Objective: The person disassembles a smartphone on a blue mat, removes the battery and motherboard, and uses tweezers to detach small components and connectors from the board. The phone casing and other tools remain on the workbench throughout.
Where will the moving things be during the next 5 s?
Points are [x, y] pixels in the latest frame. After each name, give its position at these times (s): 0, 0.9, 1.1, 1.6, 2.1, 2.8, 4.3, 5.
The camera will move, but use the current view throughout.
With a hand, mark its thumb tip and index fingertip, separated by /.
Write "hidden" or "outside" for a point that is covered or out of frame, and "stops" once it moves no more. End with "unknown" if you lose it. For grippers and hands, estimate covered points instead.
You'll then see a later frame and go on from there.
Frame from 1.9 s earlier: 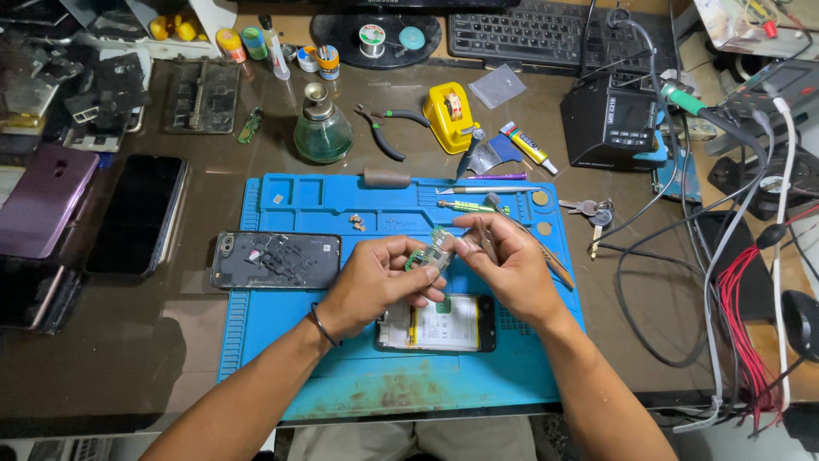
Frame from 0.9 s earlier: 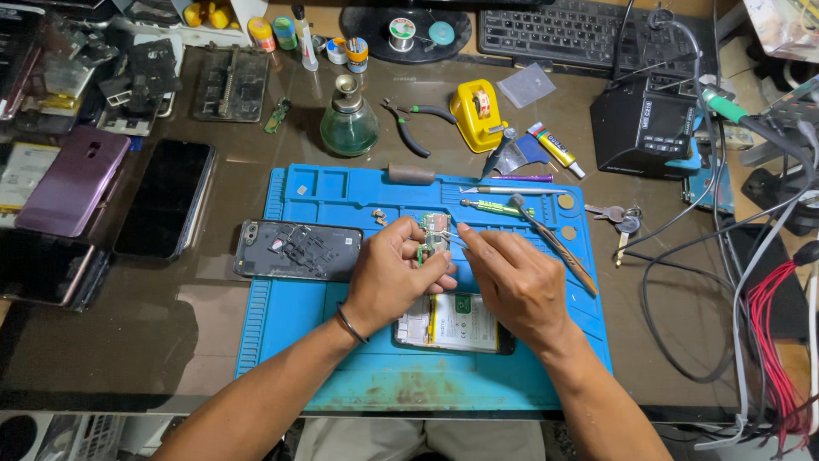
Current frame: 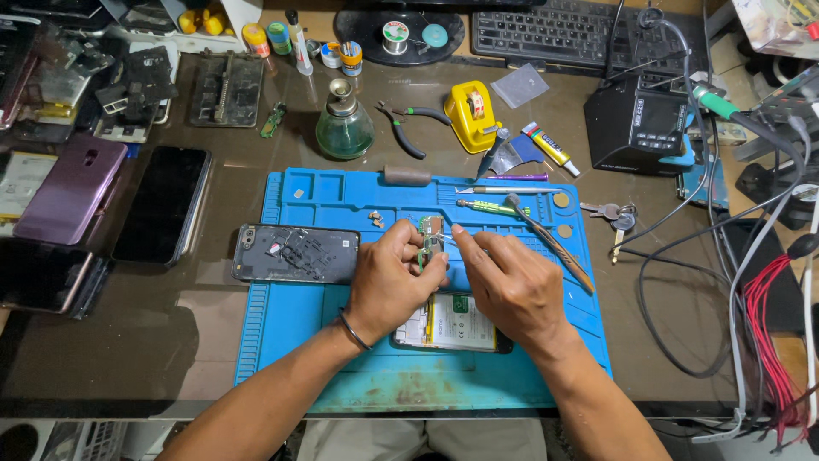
green phone motherboard: [430, 239] [432, 237] [432, 236] [435, 237] [431, 236] [438, 239] [442, 241] [438, 260]
silver tweezers: [450, 239] [451, 244] [446, 243] [451, 242] [457, 243] [452, 245] [455, 244] [452, 258]
left hand: [445, 258]/[429, 251] [445, 261]/[431, 249] [443, 260]/[431, 249] [439, 260]/[436, 251] [434, 259]/[432, 248] [441, 264]/[439, 253] [452, 266]/[444, 253] [435, 224]/[461, 221]
right hand: [471, 249]/[450, 232] [466, 249]/[452, 240] [462, 249]/[448, 239] [469, 248]/[455, 243] [473, 249]/[461, 235] [466, 246]/[456, 246] [474, 247]/[464, 243] [471, 255]/[459, 255]

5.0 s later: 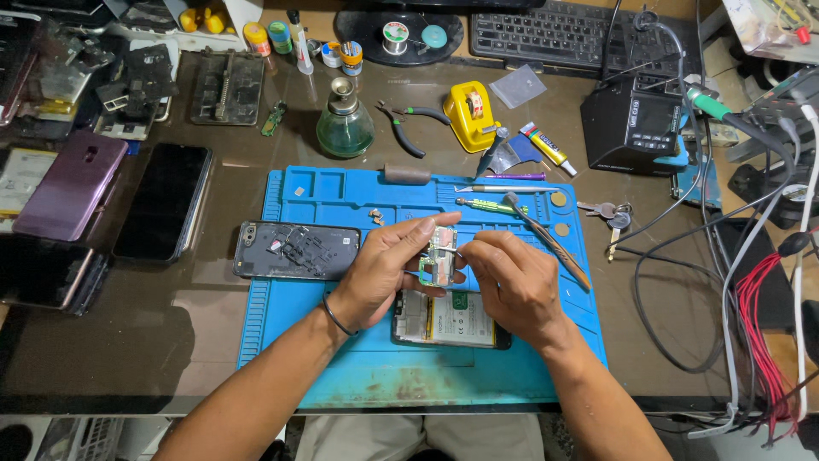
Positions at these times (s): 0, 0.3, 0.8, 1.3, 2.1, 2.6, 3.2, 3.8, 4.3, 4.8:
green phone motherboard: [439, 256] [442, 250] [443, 241] [441, 241] [444, 226] [456, 232] [467, 240] stops
silver tweezers: [454, 252] [465, 241] [468, 240] [478, 229] [493, 259] stops
left hand: [436, 221]/[461, 217] [435, 221]/[458, 208] [433, 223]/[450, 203] [430, 214]/[451, 197] [429, 220]/[429, 193] [434, 227]/[431, 212] [457, 262]/[456, 232] [456, 267]/[453, 237] [460, 269]/[458, 235] [462, 274]/[462, 237]
right hand: [471, 251]/[459, 251] [479, 240]/[470, 238] [472, 243]/[465, 232] [488, 233]/[481, 226] [491, 242]/[469, 254] [486, 242]/[477, 251] [503, 228]/[491, 235] stops

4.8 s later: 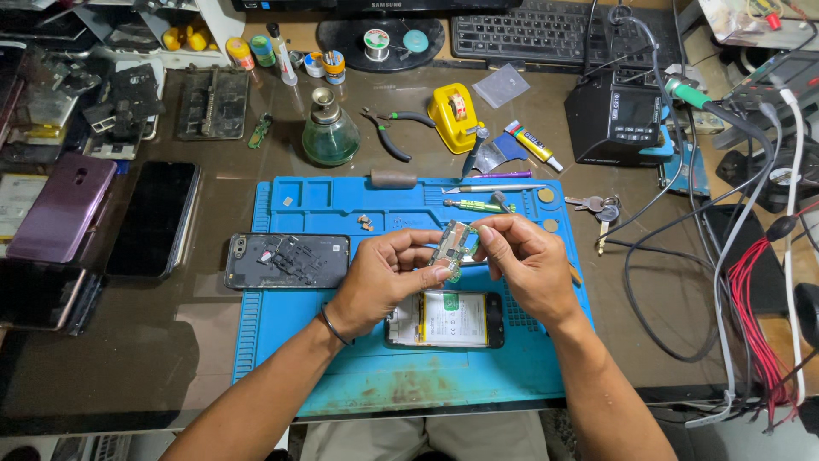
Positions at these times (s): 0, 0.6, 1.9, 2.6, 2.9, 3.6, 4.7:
green phone motherboard: [453, 246] [453, 246] [411, 223] [422, 230] [427, 237] [430, 241] [436, 239]
brown-handled toothbrush: [540, 236] [540, 236] [540, 236] [490, 242] [475, 249] [504, 233] [486, 250]
left hand: [449, 275]/[448, 238] [447, 276]/[446, 236] [406, 227]/[403, 219] [415, 228]/[411, 223] [417, 233]/[414, 235] [416, 239]/[411, 241] [435, 263]/[429, 221]
right hand: [485, 231]/[474, 231] [484, 228]/[472, 229] [596, 181]/[593, 176] [496, 245]/[485, 233] [473, 252]/[473, 245] [509, 238]/[507, 227] [488, 252]/[483, 238]

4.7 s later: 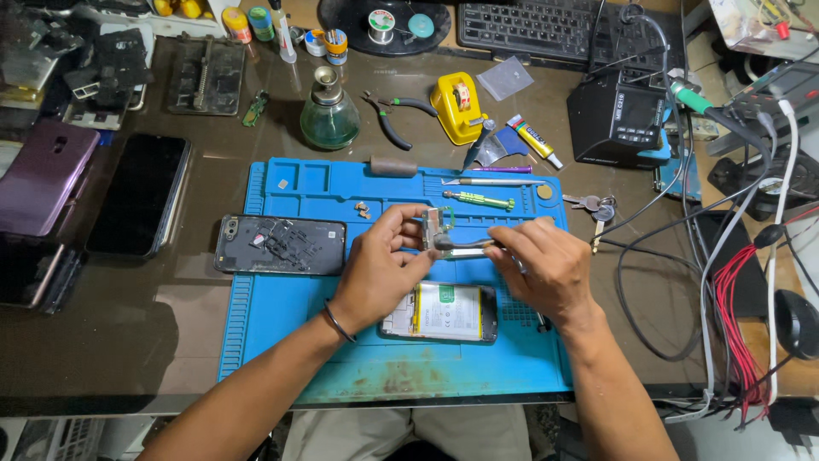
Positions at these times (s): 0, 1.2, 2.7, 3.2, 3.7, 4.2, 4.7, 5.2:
green phone motherboard: [436, 230] [425, 219] [448, 234] [445, 228] [452, 255] [448, 251] stops
brown-handled toothbrush: [489, 243] [479, 242] [502, 237] [501, 232] [503, 243] [512, 237] [512, 250] [516, 238]
left hand: [435, 255]/[430, 212] [417, 235]/[408, 203] [430, 252]/[436, 239] [430, 248]/[433, 234] [440, 251]/[446, 243] [443, 261]/[446, 243] [436, 245]/[440, 223] [435, 252]/[445, 215]
right hand: [490, 245]/[486, 231] [483, 242]/[484, 236] [497, 235]/[492, 233] [497, 234]/[496, 231] [469, 254]/[468, 255] [467, 249]/[469, 252] [463, 255]/[461, 260] [469, 251]/[469, 235]

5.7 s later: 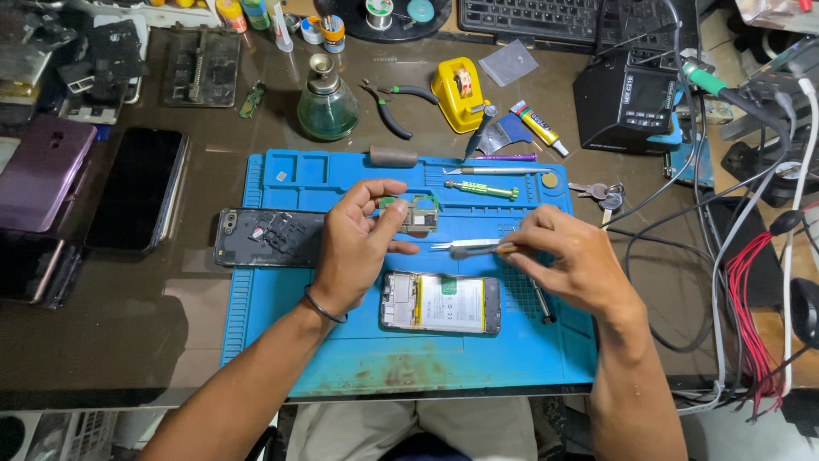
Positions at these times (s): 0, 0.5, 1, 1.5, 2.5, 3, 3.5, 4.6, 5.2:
brown-handled toothbrush: [504, 248] [484, 259] stops
silver craft knife: [498, 170] [498, 170] [498, 170] [482, 168] [460, 215] [456, 212] [458, 212] [457, 223] hidden
left hand: [400, 204]/[403, 188] [406, 210]/[389, 170] [410, 212]/[390, 173] [408, 210]/[392, 175] [418, 220]/[395, 189] [420, 226]/[397, 199] [425, 229]/[401, 206] [430, 237]/[415, 191] [441, 234]/[429, 198]
right hand: [509, 252]/[506, 245] [534, 210]/[529, 199] [489, 218]/[487, 205] [497, 162]/[503, 168] [471, 217]/[453, 204] [468, 215]/[449, 204] [469, 215]/[448, 201] [472, 222]/[451, 215] [478, 224]/[446, 222]

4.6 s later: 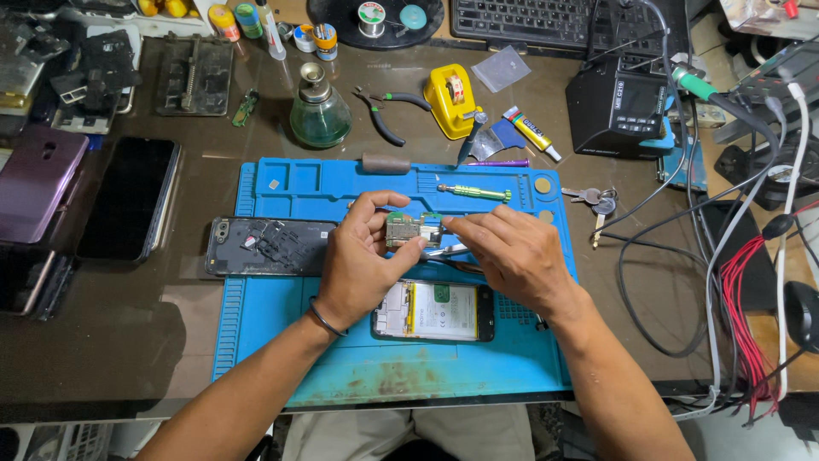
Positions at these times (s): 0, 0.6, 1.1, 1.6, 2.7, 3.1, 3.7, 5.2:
left hand: [423, 245]/[408, 199] [434, 242]/[422, 206] [426, 240]/[415, 183] [427, 241]/[419, 183] [438, 248]/[416, 201] [440, 252]/[418, 205] [425, 239]/[413, 177] [436, 249]/[422, 182]

